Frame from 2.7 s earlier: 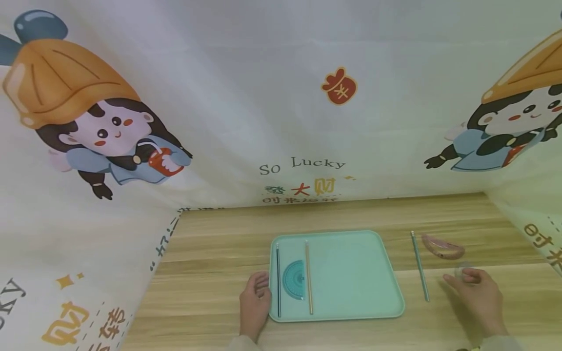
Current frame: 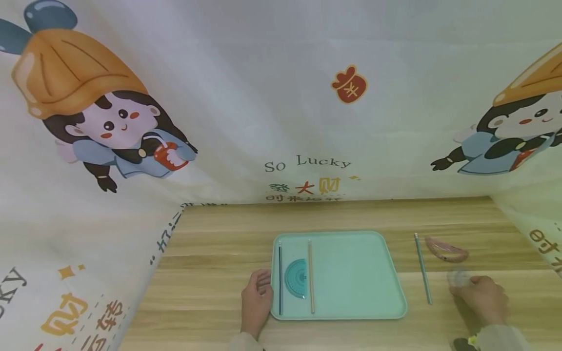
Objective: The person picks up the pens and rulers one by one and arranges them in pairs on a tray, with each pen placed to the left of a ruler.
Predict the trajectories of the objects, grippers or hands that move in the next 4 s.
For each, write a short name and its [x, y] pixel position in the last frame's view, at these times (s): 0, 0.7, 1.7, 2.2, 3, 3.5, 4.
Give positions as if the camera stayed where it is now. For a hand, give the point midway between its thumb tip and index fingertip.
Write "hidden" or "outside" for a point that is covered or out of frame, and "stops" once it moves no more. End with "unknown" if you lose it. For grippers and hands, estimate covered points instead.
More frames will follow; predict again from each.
clear pale blue protractor: [460, 281] [455, 284] [455, 285] [453, 288] [449, 291] [436, 290] [424, 291]

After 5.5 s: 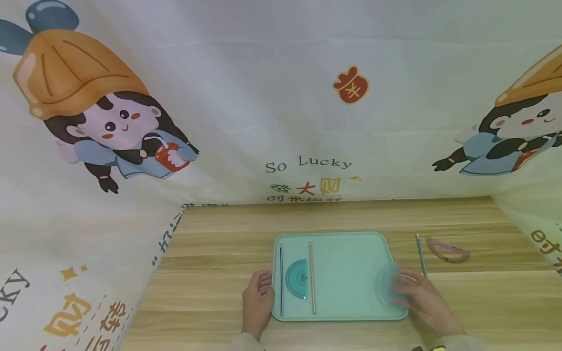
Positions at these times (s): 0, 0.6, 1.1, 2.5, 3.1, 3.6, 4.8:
clear pale blue protractor: [389, 286] [375, 282] [360, 282] [334, 276] stops
right hand: [380, 272] [368, 268] [352, 267] [327, 264] stops

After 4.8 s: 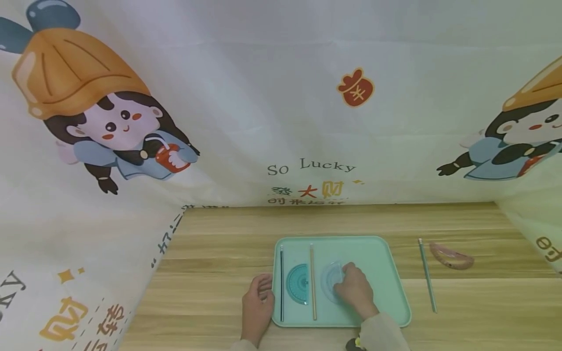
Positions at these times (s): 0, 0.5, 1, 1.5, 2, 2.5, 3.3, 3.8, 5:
right hand: [331, 272] [331, 272] [333, 270] [337, 268] [344, 267] [357, 268] [384, 266] [403, 269] [408, 273]

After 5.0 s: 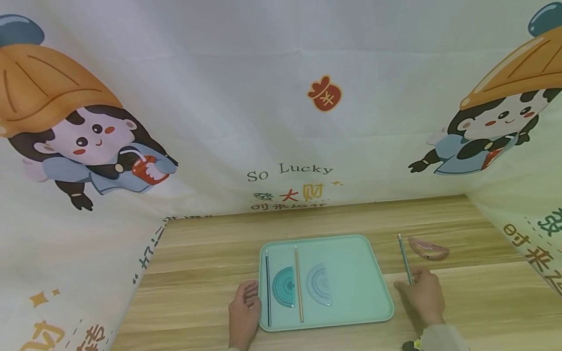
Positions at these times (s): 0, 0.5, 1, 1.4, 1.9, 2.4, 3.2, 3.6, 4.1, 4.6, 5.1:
teal pencil: [407, 268] [405, 268] [404, 270] [403, 272] [398, 272] [388, 272] [366, 278] [355, 281] [347, 283] [342, 281] [338, 281]
right hand: [390, 269] [394, 275] [394, 277] [391, 270] [387, 271] [378, 271] [358, 277] [348, 280] [341, 281] [335, 278] [331, 279]

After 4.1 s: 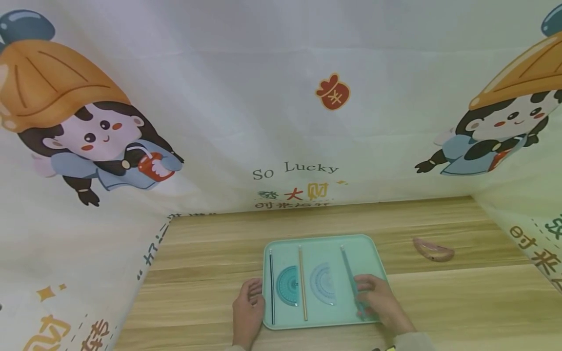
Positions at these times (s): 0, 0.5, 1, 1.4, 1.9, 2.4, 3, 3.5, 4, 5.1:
teal pencil: [352, 283] [347, 280] [343, 281] stops
right hand: [345, 281] [339, 277] [335, 278] [335, 279] [334, 280] [333, 281] [336, 280] [339, 278] [351, 276] [392, 271]

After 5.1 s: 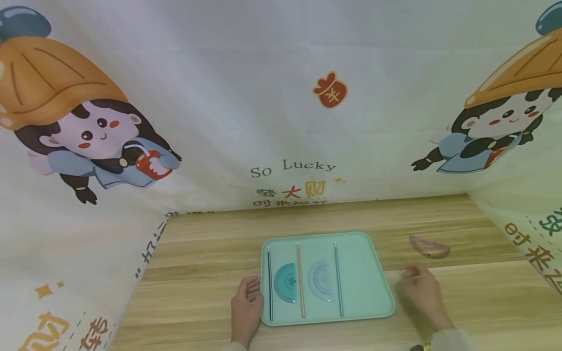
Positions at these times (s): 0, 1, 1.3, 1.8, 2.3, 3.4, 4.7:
translucent pink protractor: [429, 248] [424, 248] [423, 247] [423, 245] hidden [424, 261] [417, 274]
right hand: [389, 268] [394, 246] [399, 242] [402, 238] unknown

